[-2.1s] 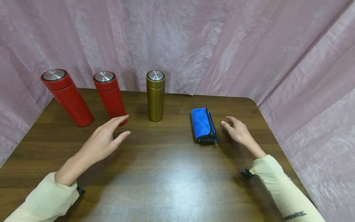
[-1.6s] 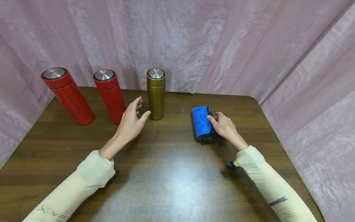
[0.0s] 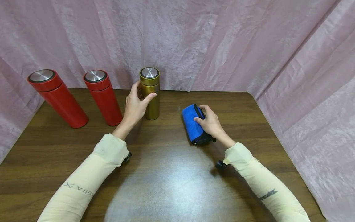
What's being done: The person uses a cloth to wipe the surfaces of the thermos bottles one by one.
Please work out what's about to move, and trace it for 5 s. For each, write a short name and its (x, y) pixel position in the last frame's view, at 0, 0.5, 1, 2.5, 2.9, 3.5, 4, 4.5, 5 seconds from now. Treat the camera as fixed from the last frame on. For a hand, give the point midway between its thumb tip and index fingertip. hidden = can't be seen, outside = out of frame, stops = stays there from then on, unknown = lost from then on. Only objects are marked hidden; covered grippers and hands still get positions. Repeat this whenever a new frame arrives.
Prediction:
gold thermos bottle: (151, 95) (151, 98) (150, 101) (155, 113) stops
folded blue cloth with black trim: (195, 125) (196, 124) (195, 120) (184, 99) (181, 102) (179, 112) (177, 123) (178, 130) (180, 120)
left hand: (147, 88) (148, 90) (147, 93) (151, 106) stops
right hand: (195, 112) (197, 111) (197, 108) (184, 92) (177, 96) (172, 104) (170, 115) (169, 122) (171, 112)

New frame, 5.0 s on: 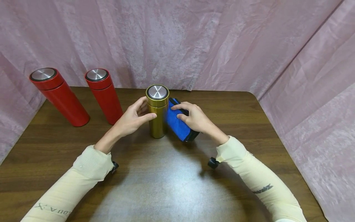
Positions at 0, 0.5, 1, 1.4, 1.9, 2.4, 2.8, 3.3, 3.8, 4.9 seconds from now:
folded blue cloth with black trim: (182, 120) (184, 103) (180, 103) (178, 112) (177, 125) (177, 130) (181, 124) (189, 117) (179, 119) (169, 147)
right hand: (172, 112) (179, 94) (177, 96) (172, 103) (169, 116) (170, 121) (175, 116) (185, 108) (177, 113) (162, 140)

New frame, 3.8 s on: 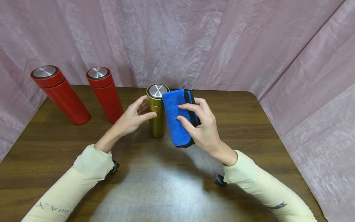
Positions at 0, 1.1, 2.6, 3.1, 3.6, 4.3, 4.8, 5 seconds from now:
folded blue cloth with black trim: (180, 118) (170, 146) (173, 113) (169, 124) (170, 141) (171, 145) (176, 143) (183, 138)
left hand: (155, 106) (154, 106) (153, 100) stops
right hand: (178, 113) (163, 139) (168, 105) (165, 118) (164, 135) (163, 138) (169, 136) (176, 130)

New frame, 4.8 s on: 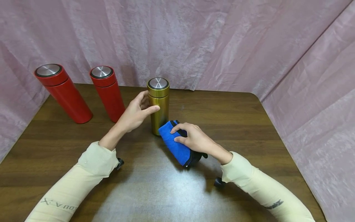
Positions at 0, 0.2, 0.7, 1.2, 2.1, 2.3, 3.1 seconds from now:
folded blue cloth with black trim: (179, 144) (185, 139) (197, 118) (186, 105) (182, 92) (186, 94) (182, 97)
right hand: (172, 136) (179, 131) (193, 108) (179, 94) (173, 81) (177, 83) (170, 86)

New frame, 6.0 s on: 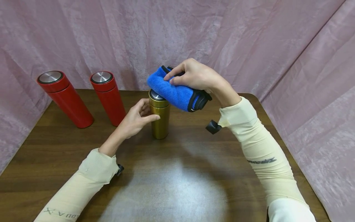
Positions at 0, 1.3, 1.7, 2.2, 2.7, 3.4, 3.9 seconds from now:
gold thermos bottle: (160, 115) (160, 114) (160, 114) (160, 115) (161, 114) (161, 114) (153, 99)
folded blue cloth with black trim: (176, 89) (189, 107) (188, 109) (181, 104) (173, 94) (187, 89) (211, 91)
left hand: (156, 108) (157, 107) (157, 107) (157, 107) (158, 108) (158, 107) (148, 95)
right hand: (167, 82) (179, 97) (177, 99) (170, 94) (163, 85) (183, 78) (210, 79)

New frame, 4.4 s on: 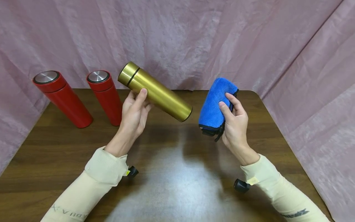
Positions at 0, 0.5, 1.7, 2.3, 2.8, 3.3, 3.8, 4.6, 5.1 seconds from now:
gold thermos bottle: (156, 93) (160, 92) (158, 88) (161, 93) (163, 93) (163, 92) (164, 92) (163, 93) (162, 95)
folded blue cloth with black trim: (217, 107) (204, 109) (191, 129) (201, 119) (206, 110) (201, 115) (197, 124) (200, 121) (195, 126)
right hand: (220, 98) (205, 100) (194, 119) (203, 109) (207, 101) (202, 106) (198, 115) (200, 111) (195, 115)

